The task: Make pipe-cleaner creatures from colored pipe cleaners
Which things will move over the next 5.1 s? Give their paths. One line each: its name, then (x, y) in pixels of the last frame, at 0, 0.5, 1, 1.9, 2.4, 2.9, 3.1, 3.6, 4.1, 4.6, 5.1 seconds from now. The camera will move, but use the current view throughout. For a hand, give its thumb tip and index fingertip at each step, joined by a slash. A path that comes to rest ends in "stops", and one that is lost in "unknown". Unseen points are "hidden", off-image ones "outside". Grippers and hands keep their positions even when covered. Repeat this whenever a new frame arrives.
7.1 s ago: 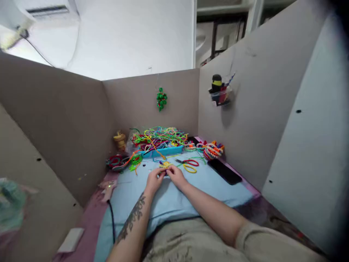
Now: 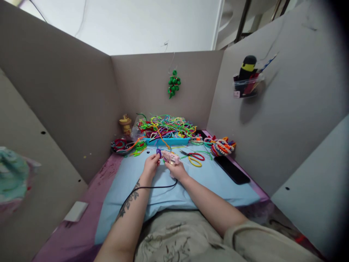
pink hot glue gun: (171, 158) (171, 158) (171, 159) (166, 155) (139, 162) (114, 168) stops
small purple pipe-cleaner piece: (159, 152) (158, 152) (157, 152) (151, 151) (152, 151) (161, 155) (165, 156) (170, 160) (170, 161) (171, 164) (171, 164)
left hand: (161, 154)/(162, 156) (160, 154)/(161, 156) (160, 154)/(161, 156) (153, 153)/(155, 155) (155, 152)/(157, 155) unknown

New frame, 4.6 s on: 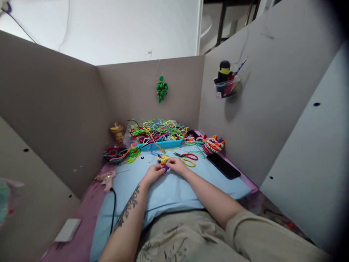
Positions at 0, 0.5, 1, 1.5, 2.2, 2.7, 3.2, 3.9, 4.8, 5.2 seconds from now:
small purple pipe-cleaner piece: (165, 167) (166, 167) (165, 167) (165, 166) (164, 167) (164, 167) (164, 167) (162, 163) (159, 160) (162, 160)
left hand: (167, 169)/(165, 173) (166, 168)/(164, 172) (165, 168)/(164, 171) (165, 167)/(163, 171) (164, 167)/(162, 170) (164, 167)/(162, 170) (164, 167)/(162, 171) (162, 164)/(161, 169) (164, 163)/(160, 161) (159, 161)/(159, 161)
right hand: (166, 163)/(167, 167) (166, 164)/(168, 167) (167, 164)/(167, 167) (167, 164)/(163, 163) (165, 165)/(162, 164) (165, 167)/(162, 165) (165, 167)/(162, 165) (170, 164)/(166, 159) stops

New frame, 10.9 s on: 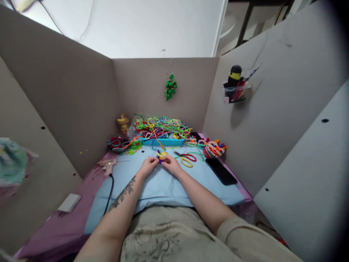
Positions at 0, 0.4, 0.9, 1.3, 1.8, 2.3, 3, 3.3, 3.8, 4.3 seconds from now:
small purple pipe-cleaner piece: (160, 161) (160, 161) (161, 162) (161, 162) (160, 161) (160, 161) (160, 159) (160, 157) (169, 151) (176, 148)
left hand: (160, 161)/(159, 164) (160, 161)/(159, 163) (160, 161)/(160, 163) (160, 161)/(160, 162) (160, 160)/(159, 162) (160, 160)/(159, 161) (160, 158)/(159, 160) (160, 158)/(159, 160) (159, 157)/(159, 157) (156, 155)/(156, 155)
right hand: (161, 163)/(162, 162) (162, 163)/(162, 162) (162, 163)/(162, 162) (162, 163)/(163, 162) (162, 163)/(162, 162) (162, 163)/(162, 161) (162, 160)/(161, 159) (162, 160)/(161, 159) (173, 152)/(172, 151) (176, 151)/(175, 150)

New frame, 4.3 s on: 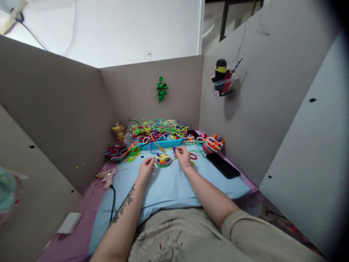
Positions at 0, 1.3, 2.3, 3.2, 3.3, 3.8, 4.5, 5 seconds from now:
small purple pipe-cleaner piece: (174, 149) (163, 160) (160, 162) (160, 163) (160, 163) (160, 164) (163, 157) (175, 148)
left hand: (155, 159)/(155, 159) (145, 158)/(142, 154) (158, 163)/(159, 160) (158, 163)/(159, 164) (158, 163)/(159, 164) (158, 164)/(159, 164) (153, 162)/(153, 159) (153, 162)/(154, 159)
right hand: (175, 151)/(174, 151) (166, 159)/(164, 160) (162, 163)/(160, 163) (162, 164)/(159, 163) (162, 164)/(159, 163) (163, 164)/(159, 163) (169, 157)/(166, 155) (177, 150)/(175, 148)

